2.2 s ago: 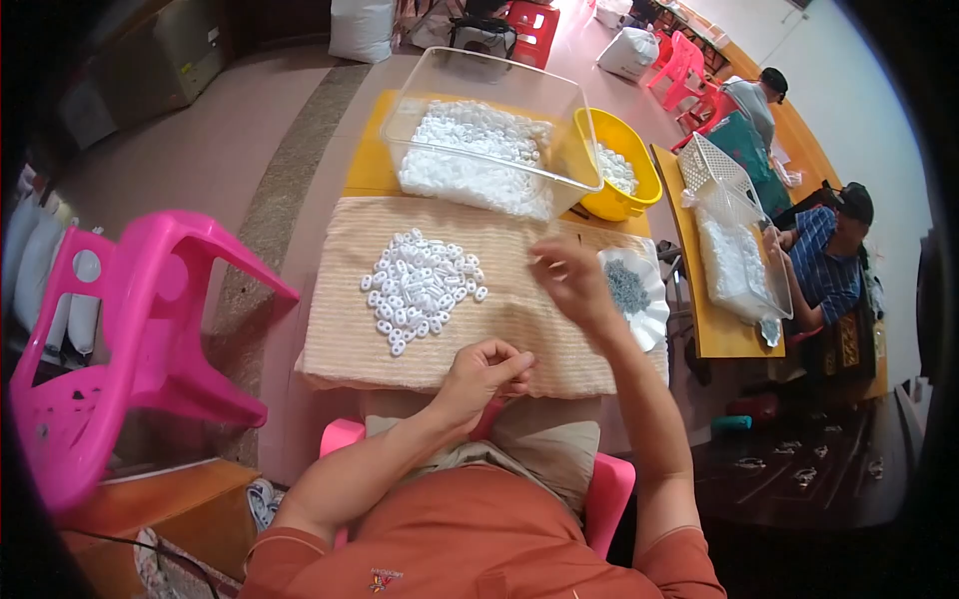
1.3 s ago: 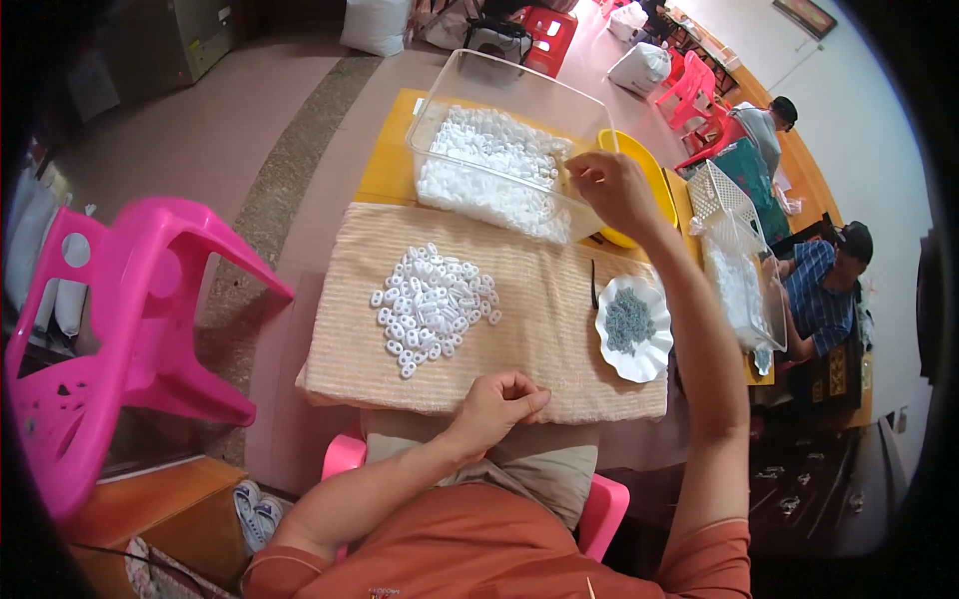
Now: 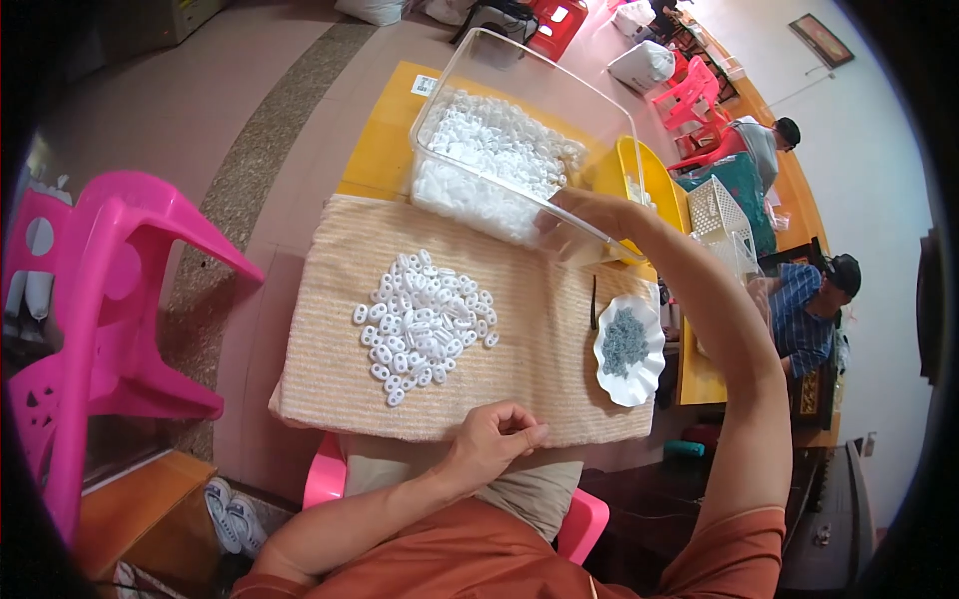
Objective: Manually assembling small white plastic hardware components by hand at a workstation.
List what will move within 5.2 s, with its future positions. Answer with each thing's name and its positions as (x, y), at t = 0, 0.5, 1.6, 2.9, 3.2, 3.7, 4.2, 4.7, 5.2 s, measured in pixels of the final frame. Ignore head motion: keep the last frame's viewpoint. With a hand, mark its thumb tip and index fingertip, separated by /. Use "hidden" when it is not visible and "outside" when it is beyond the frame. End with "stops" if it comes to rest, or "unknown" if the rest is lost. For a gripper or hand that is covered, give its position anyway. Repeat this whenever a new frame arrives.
right hand: (545, 248)/(548, 242) (541, 224)/(539, 210) (556, 260)/(528, 243) (529, 364)/(531, 352) (535, 362)/(540, 338) (557, 367)/(559, 341) (551, 388)/(556, 380) (540, 390)/(548, 387) (546, 382)/(548, 379)

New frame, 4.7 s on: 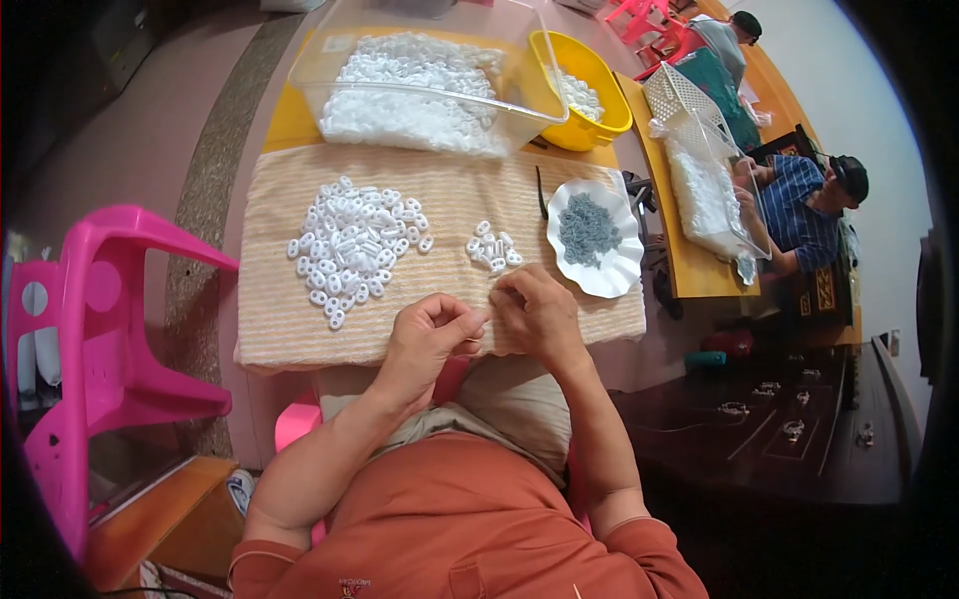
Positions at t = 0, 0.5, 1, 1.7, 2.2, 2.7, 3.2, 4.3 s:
white plastic insert: hidden hidden hidden hidden hidden (476, 314) (482, 326) (487, 330)
left hand: (477, 315)/(475, 318) (475, 312)/(475, 316) (472, 313)/(469, 318) (468, 306)/(466, 304) (449, 294)/(444, 292) (471, 312)/(470, 314) (475, 321)/(472, 323) (481, 331)/(485, 319)
right hand: (499, 294)/(508, 289) (505, 285)/(509, 281) (504, 282)/(508, 280) (499, 304)/(495, 293) (477, 340)/(469, 324) (486, 319)/(487, 309) (486, 336)/(486, 323) (609, 269)/(610, 252)

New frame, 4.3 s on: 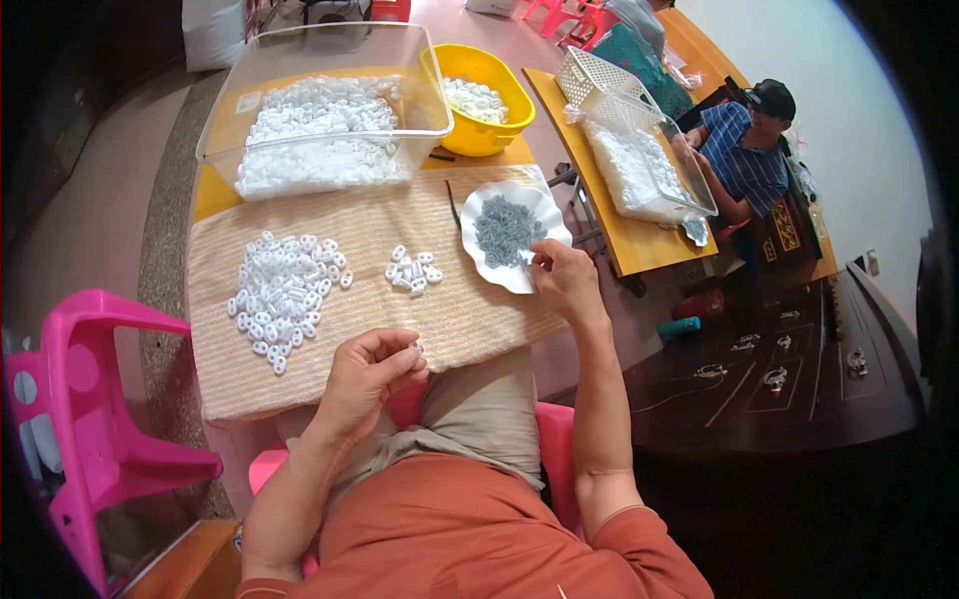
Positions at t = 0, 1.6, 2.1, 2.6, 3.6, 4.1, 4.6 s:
tiny gray metal spring: hidden hidden hidden hidden (455, 327) (430, 348) (427, 344)
right hand: (540, 265)/(538, 247) (522, 262)/(523, 254) (520, 265)/(524, 255) (523, 264)/(523, 256) (461, 330)/(468, 318) (439, 352)/(441, 342) (436, 350)/(431, 347)

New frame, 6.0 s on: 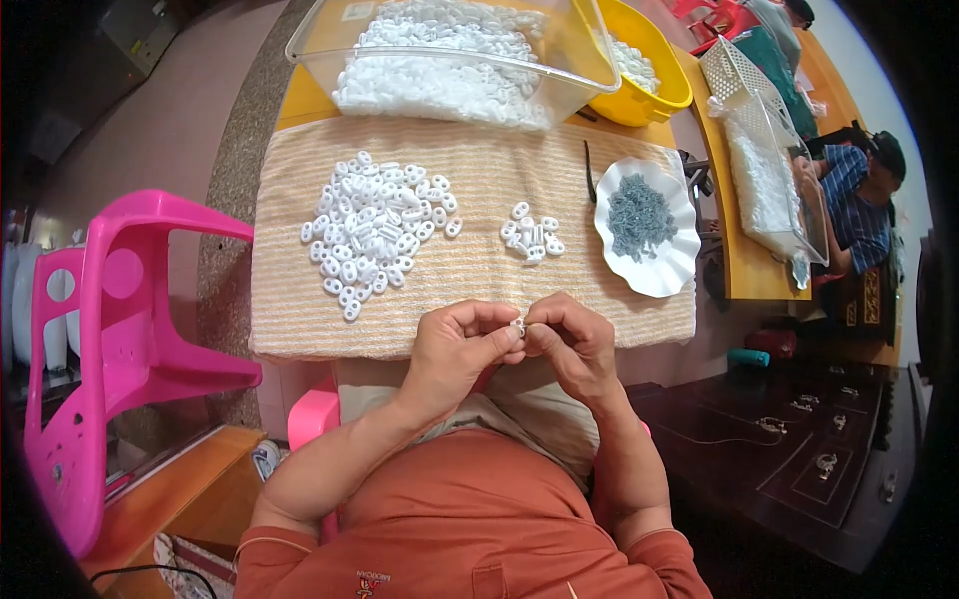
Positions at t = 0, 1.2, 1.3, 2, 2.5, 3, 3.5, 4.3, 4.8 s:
right hand: (533, 326)/(530, 328) (535, 329)/(529, 322) (535, 328)/(529, 322) (533, 329)/(527, 327) (548, 308)/(542, 300) (555, 280)/(550, 264) (556, 265)/(551, 249) (542, 283)/(546, 267) (552, 289)/(552, 278)

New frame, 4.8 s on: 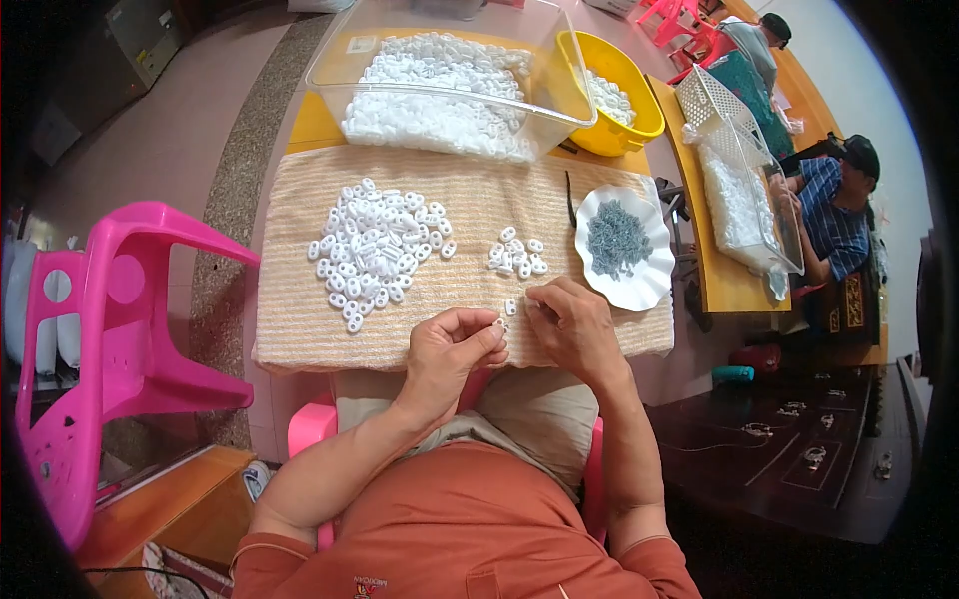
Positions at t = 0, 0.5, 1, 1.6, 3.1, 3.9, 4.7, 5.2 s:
white plastic insert: (501, 323) (502, 324) (503, 328) (504, 332) (505, 333) (519, 345) stops
white two-hole plastic housing: (530, 302) (530, 303) (528, 320) (523, 328) (516, 335) (523, 345) stops
left hand: (496, 328)/(497, 320) (497, 331)/(496, 322) (497, 331)/(500, 323) (500, 335)/(502, 324) (503, 337)/(505, 328) (510, 344)/(511, 340) (510, 343)/(506, 335) (508, 346)/(503, 343)
right hand: (537, 306)/(537, 296) (551, 322)/(537, 298) (531, 330)/(523, 308) (530, 337)/(516, 314) (523, 344)/(510, 320) (527, 354)/(515, 330) (523, 355)/(509, 331) (520, 359)/(508, 333)

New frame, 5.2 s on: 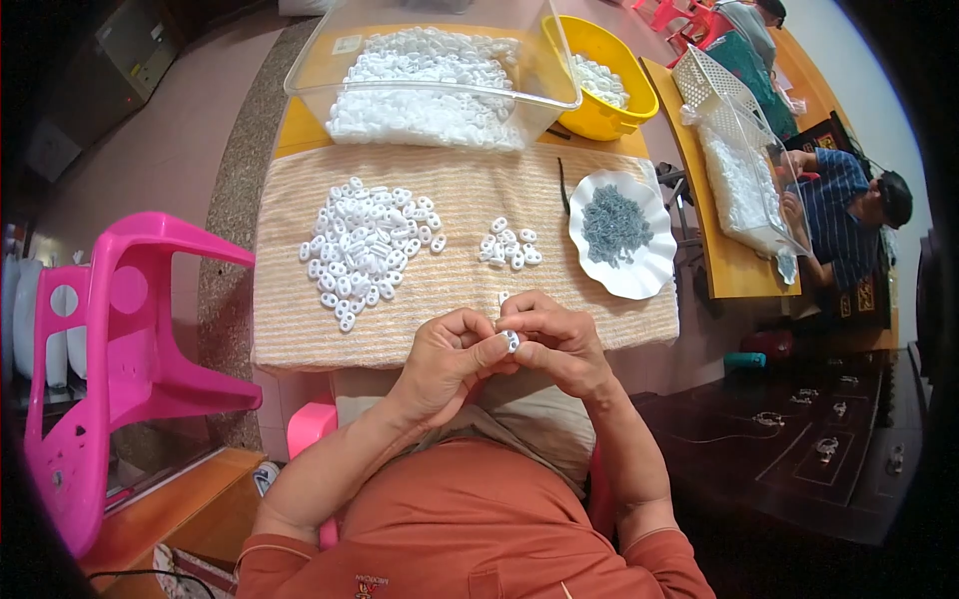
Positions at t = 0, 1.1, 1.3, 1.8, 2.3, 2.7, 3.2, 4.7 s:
white plastic insert: (509, 341) (521, 305) hidden hidden hidden hidden hidden hidden
white two-hole plastic housing: (511, 341) (523, 305) hidden hidden hidden hidden hidden hidden
small white oval plastic piece: (503, 298) (503, 298) (503, 298) (503, 298) hidden hidden hidden (509, 333)
left hand: (500, 341)/(495, 337) (493, 317)/(501, 321) (489, 317)/(494, 322) (499, 320)/(502, 323) (501, 325)/(506, 330) (482, 313)/(488, 318) (480, 309)/(482, 310) (504, 337)/(507, 327)
right hand: (514, 354)/(500, 327) (526, 312)/(525, 296) (586, 240)/(584, 227) (606, 155)/(601, 143) (463, 253)/(457, 239) (522, 281)/(523, 271) (518, 314)/(521, 303) (611, 284)/(613, 274)

